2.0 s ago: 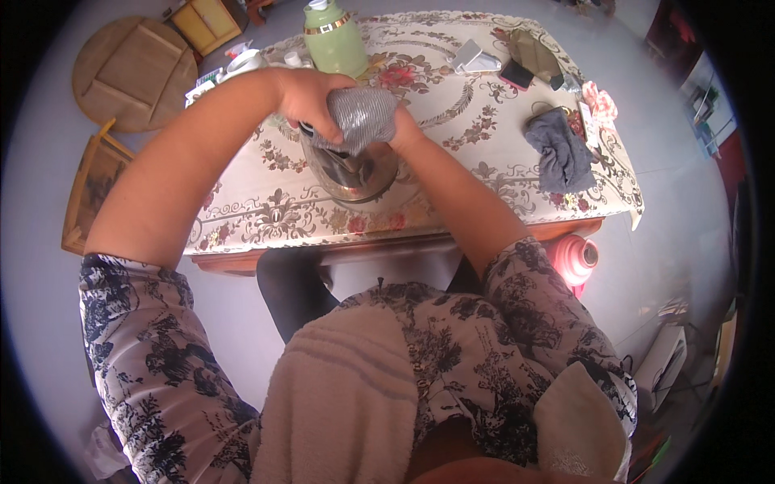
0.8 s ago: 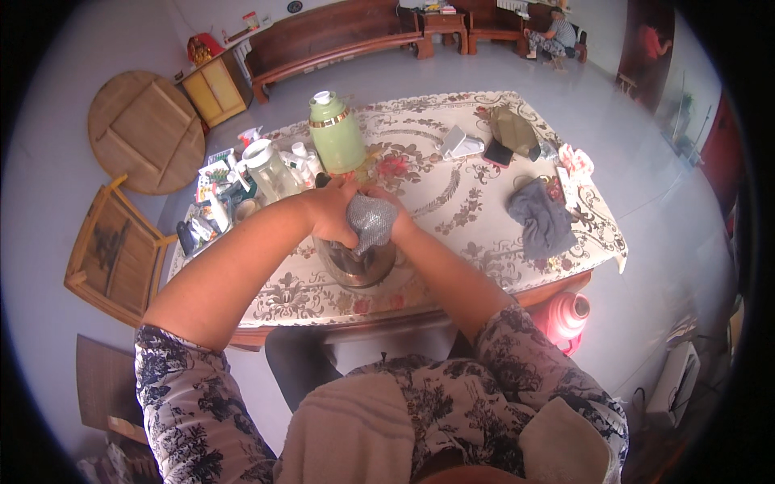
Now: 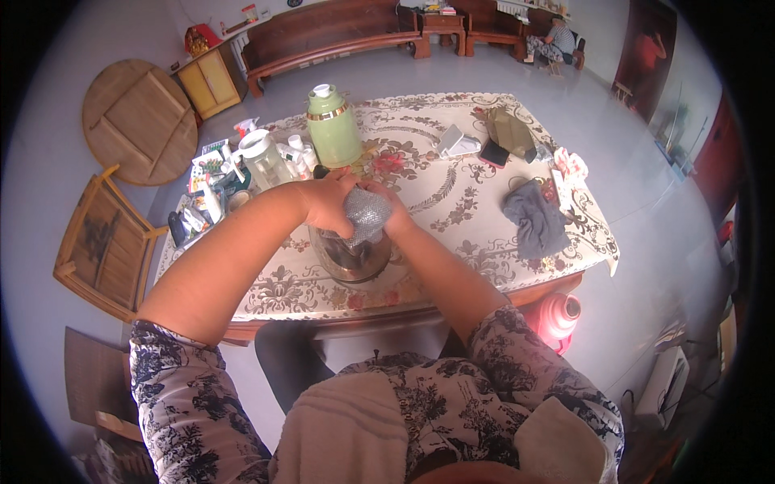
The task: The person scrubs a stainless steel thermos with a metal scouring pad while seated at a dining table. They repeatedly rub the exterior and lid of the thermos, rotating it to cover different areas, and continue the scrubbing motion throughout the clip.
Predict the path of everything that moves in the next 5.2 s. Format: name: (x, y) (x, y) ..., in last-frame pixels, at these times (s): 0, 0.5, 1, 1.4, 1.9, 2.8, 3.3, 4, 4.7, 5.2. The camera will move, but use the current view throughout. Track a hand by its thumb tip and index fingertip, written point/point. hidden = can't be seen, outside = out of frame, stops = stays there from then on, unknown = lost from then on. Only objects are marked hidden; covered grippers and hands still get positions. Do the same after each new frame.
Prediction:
silver mesh scouring cloth: (366, 213) (365, 213) (366, 215) (365, 213) (359, 211) (349, 217) (351, 217) (347, 217) (349, 208) (342, 212)

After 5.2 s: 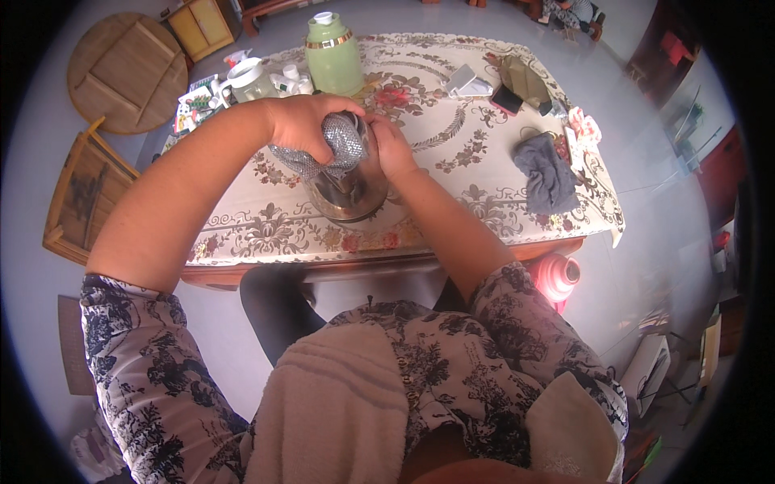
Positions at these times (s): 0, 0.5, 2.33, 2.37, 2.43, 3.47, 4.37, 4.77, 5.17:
silver mesh scouring cloth: (340, 143) (342, 137) (334, 151) (335, 150) (336, 149) (348, 154) (341, 148) (322, 147) (321, 155)
left hand: (328, 164)/(357, 117) (345, 147)/(360, 115) (317, 169)/(359, 118) (316, 167)/(359, 118) (317, 166)/(361, 116) (328, 178)/(356, 111) (330, 176)/(356, 110) (315, 196)/(272, 129) (354, 206)/(296, 159)
right hand: (374, 124)/(361, 122) (376, 124)/(362, 124) (368, 127)/(356, 124) (369, 126)/(356, 123) (370, 126)/(357, 123) (371, 130)/(359, 128) (393, 105)/(383, 95) (353, 164)/(313, 107) (350, 162)/(302, 127)

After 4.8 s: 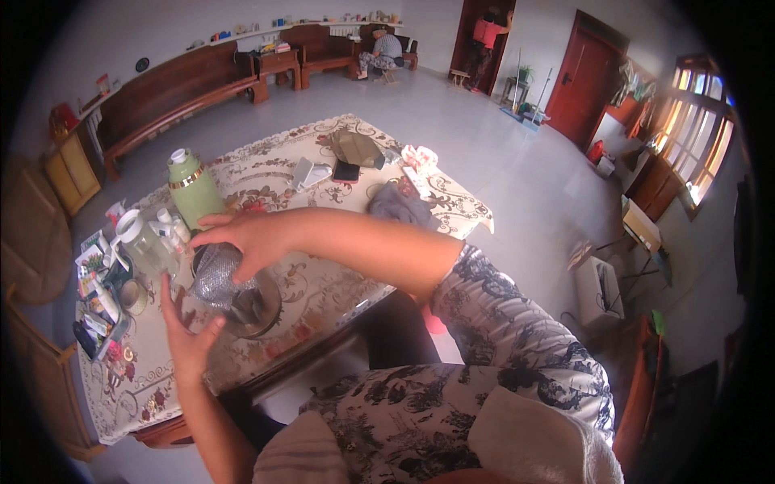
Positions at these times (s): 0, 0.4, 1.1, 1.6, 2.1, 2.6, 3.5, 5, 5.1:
left hand: (229, 319)/(172, 273) (261, 317)/(199, 294) (261, 314)/(202, 286) (264, 308)/(205, 284) (263, 306)/(203, 281) (264, 306)/(204, 281) (261, 307)/(203, 282) stops
right hand: (247, 281)/(199, 244) (243, 281)/(195, 265) (254, 283)/(195, 270) (252, 271)/(203, 274) stops

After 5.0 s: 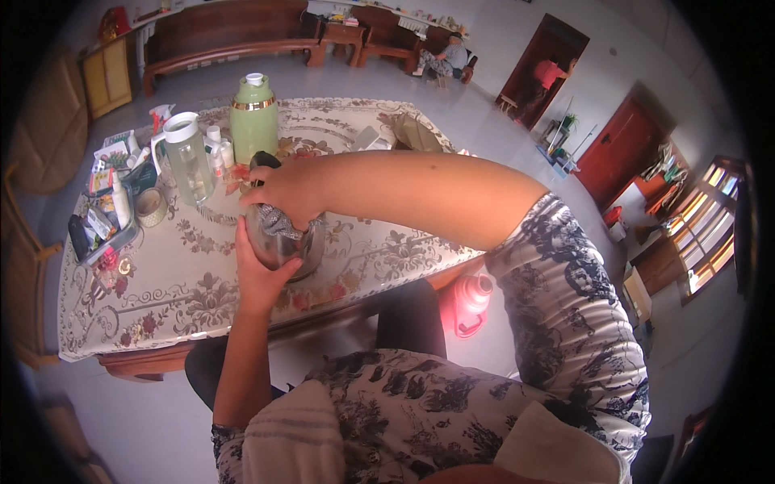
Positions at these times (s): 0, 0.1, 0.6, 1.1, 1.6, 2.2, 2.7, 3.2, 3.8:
silver mesh scouring cloth: (279, 221) (278, 222) (272, 216) (277, 219) (280, 219) (282, 220) (283, 215) (287, 210) (296, 212)
right hand: (305, 227)/(248, 206) (306, 227)/(249, 205) (299, 225)/(248, 206) (300, 223)/(250, 208) (304, 225)/(249, 202) (307, 226)/(250, 205) (311, 218)/(248, 198) (311, 210)/(253, 196) (318, 207)/(255, 196)

